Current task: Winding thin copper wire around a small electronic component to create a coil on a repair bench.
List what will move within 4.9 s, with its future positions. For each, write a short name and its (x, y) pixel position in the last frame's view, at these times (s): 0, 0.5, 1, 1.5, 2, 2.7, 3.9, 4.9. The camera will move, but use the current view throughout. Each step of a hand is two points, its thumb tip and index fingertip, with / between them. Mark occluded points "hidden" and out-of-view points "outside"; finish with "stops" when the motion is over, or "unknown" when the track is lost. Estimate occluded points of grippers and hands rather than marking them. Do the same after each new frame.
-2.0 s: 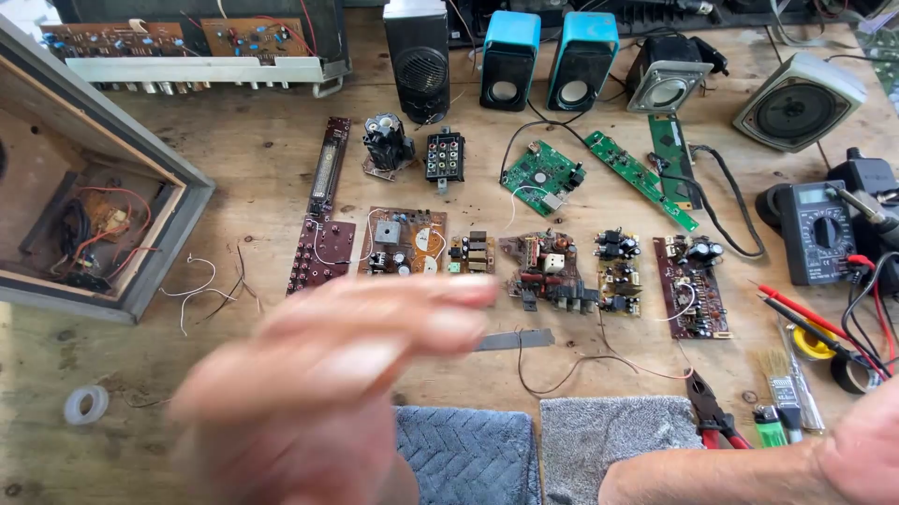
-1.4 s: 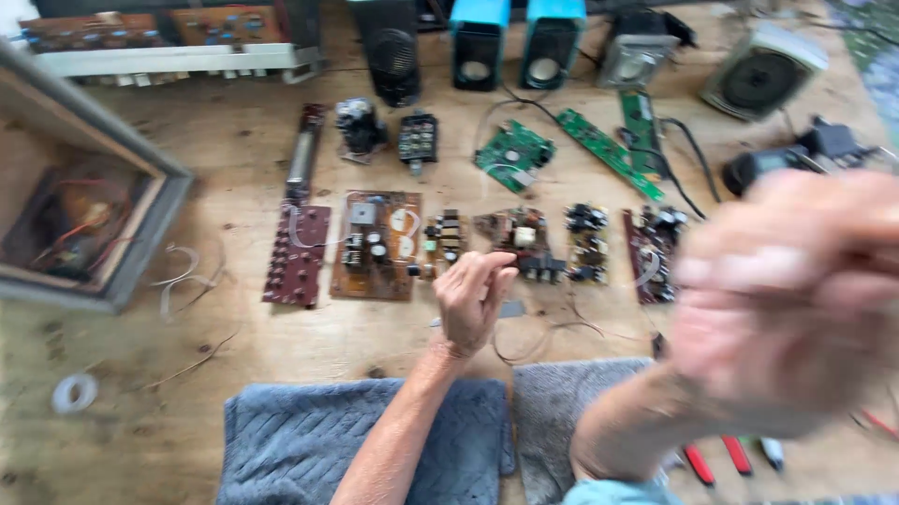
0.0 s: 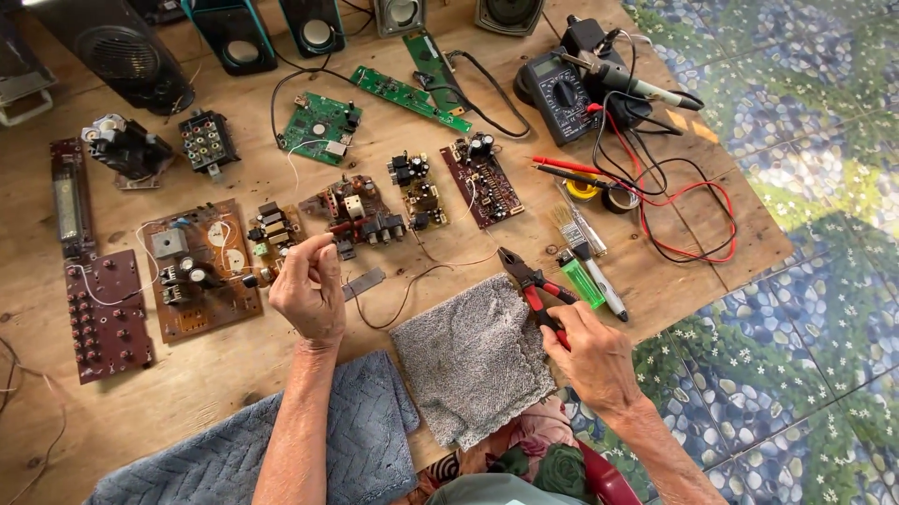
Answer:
red and black pliers: (535, 292) (642, 277) (641, 268) stops
small speckled grey cloth: (472, 359) (472, 359) (472, 359) (472, 370) (509, 317) (485, 375) stops
short thin dark wire: (393, 317) (393, 317) (393, 317) (393, 317) (393, 317) (393, 317) (360, 315) hidden
left hand: (327, 246)/(330, 241) (327, 245)/(330, 238) (327, 242)/(330, 235) (327, 243)/(331, 235) (322, 242)/(328, 237) (287, 242)/(302, 232) (254, 242)/(279, 234) (258, 240)/(280, 233)
right hand: (546, 328)/(553, 313) (646, 316)/(653, 310) (587, 307)/(591, 291) (464, 324)/(456, 298) (547, 329)/(538, 310) (467, 315)/(455, 300) (327, 299)/(343, 272) (332, 298)/(339, 286)

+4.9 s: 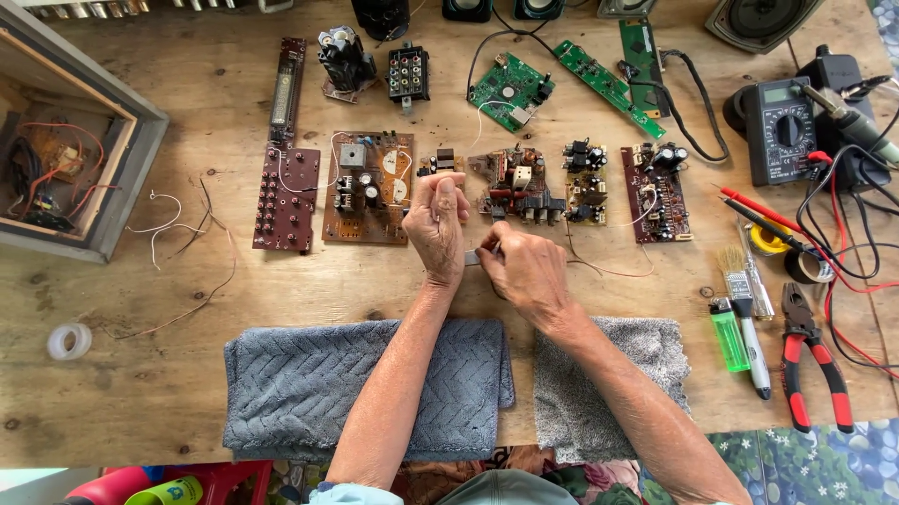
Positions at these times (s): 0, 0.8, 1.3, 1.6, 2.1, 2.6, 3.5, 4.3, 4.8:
short thin dark wire: hidden (500, 209) (498, 228) (501, 229) (503, 228) (498, 234) (500, 234) (500, 242) (497, 241)
left hand: (446, 176)/(463, 177) (507, 198)/(503, 187) (500, 195)/(500, 189) (503, 198)/(502, 190) (500, 197)/(499, 190) (494, 192)/(495, 191) (499, 193)/(499, 191) (502, 200)/(503, 197) (501, 200)/(501, 199)
right hand: (478, 253)/(488, 245) (501, 190)/(504, 185) (507, 192)/(515, 190) (510, 193)/(515, 190) (512, 190)/(519, 188) (529, 182)/(529, 182) (507, 200)/(514, 199) (511, 194)/(519, 185) (514, 197)/(519, 195)

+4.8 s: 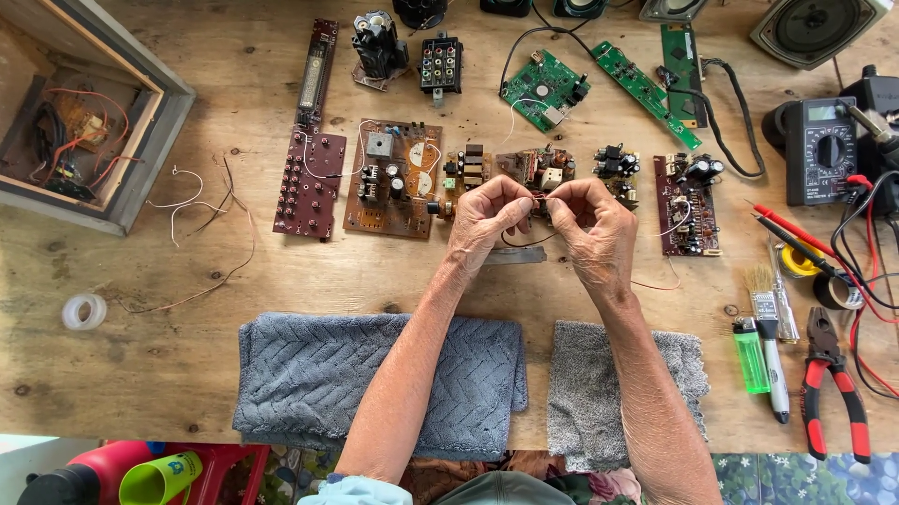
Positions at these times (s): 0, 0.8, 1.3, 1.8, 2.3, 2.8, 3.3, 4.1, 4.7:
right hand: (547, 201)/(552, 199) (522, 215)/(538, 195) (538, 200)/(544, 198) (560, 203)/(557, 199) (579, 186)/(580, 182) (548, 201)/(555, 199) (544, 204)/(548, 205) stops

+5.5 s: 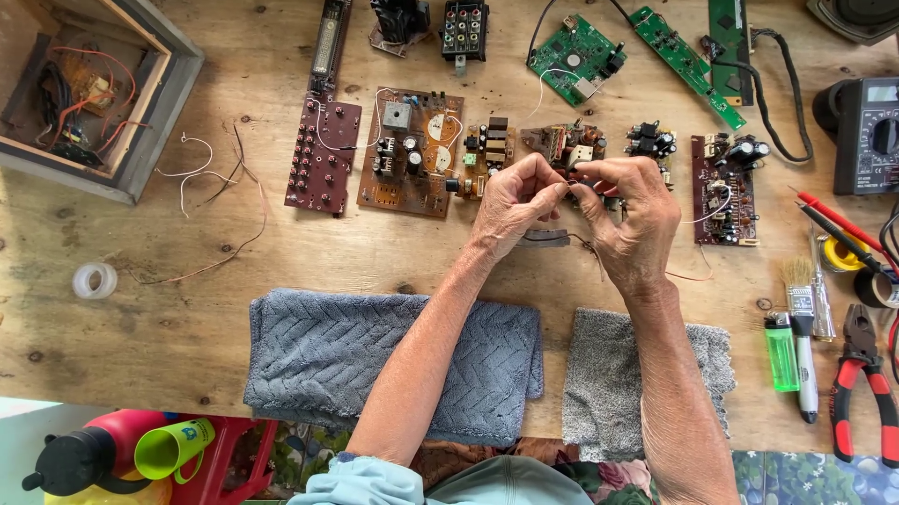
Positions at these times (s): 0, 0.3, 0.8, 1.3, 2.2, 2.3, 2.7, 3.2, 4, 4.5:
short thin dark wire: (553, 236) (553, 237) (556, 236) (559, 236) (566, 243) (570, 246) (580, 300) (571, 332) (573, 345) (577, 340)
black smartphone: hidden hidden hidden hidden hidden hidden hidden hidden (548, 467) (542, 419)
left hand: (568, 189)/(566, 186) (571, 190)/(572, 186) (572, 190)/(572, 189) (577, 193)/(576, 186) (567, 196)/(571, 189) (574, 200)/(575, 193) (576, 281)/(577, 273) (535, 374)/(536, 373) stops
right hand: (573, 179)/(581, 168) (583, 175)/(585, 175) (587, 171)/(588, 172) (584, 173)/(585, 176) (603, 252)/(608, 243) (609, 334)/(612, 322) (641, 436)/(630, 408) (642, 409)/(629, 387) (624, 502)/(610, 499) (568, 449)/(584, 420)

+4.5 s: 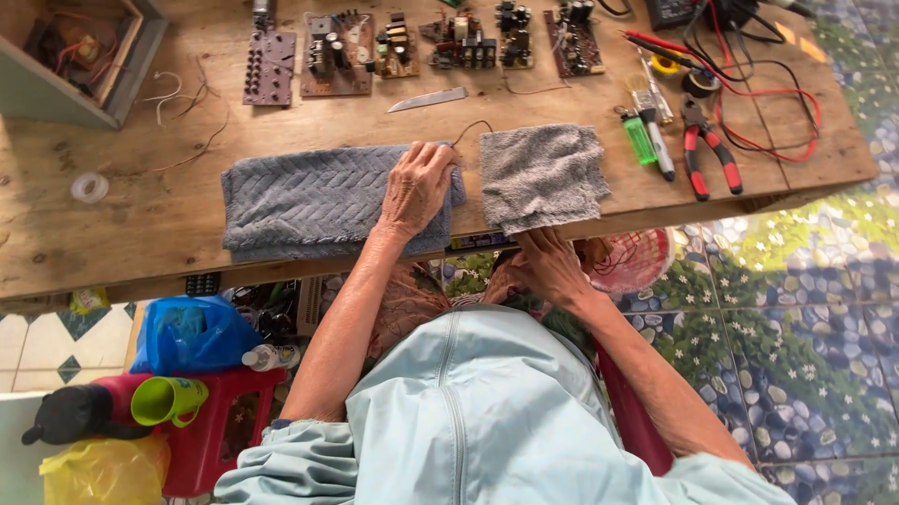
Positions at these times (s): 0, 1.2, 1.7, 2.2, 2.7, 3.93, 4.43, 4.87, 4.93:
right hand: (509, 271)/(515, 238) (494, 262)/(519, 255) (496, 263)/(529, 254) (505, 265)/(527, 239) (505, 260)/(528, 238) (480, 249)/(523, 248) (497, 256)/(534, 250) (480, 243)/(516, 244) (489, 253)/(521, 251)

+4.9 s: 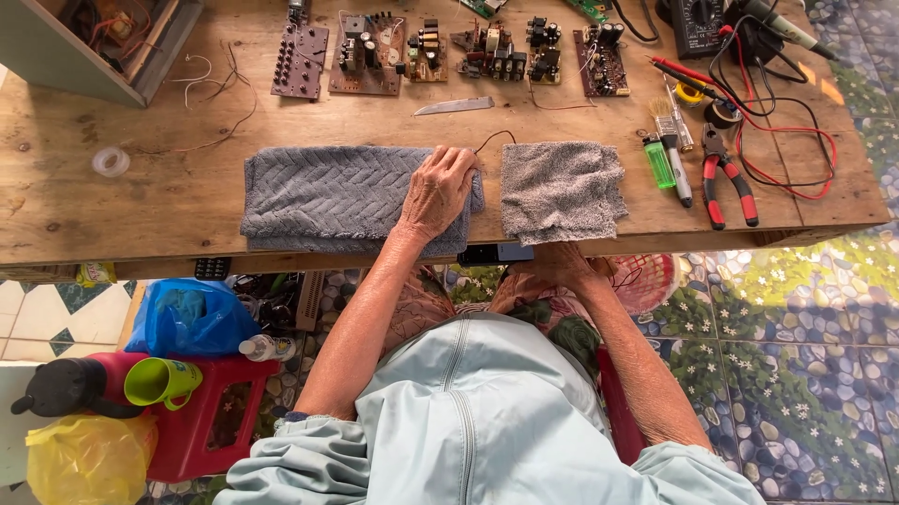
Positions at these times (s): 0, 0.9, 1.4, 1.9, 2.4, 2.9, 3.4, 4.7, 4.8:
short thin dark wire: (496, 133) (493, 125) (486, 90) (447, 61) stops
left hand: (470, 170)/(471, 171) (467, 164)/(469, 166) (467, 76)/(469, 76) (449, 24)/(450, 25) (454, 36)/(453, 36) stops
right hand: (502, 261)/(533, 262) (521, 273)/(531, 271) (532, 254)/(527, 236) (457, 11)/outside (454, 29)/(458, 25) (460, 30)/(466, 25) (470, 22)/(469, 25) (470, 33)/(469, 37) (470, 34)/(469, 39)

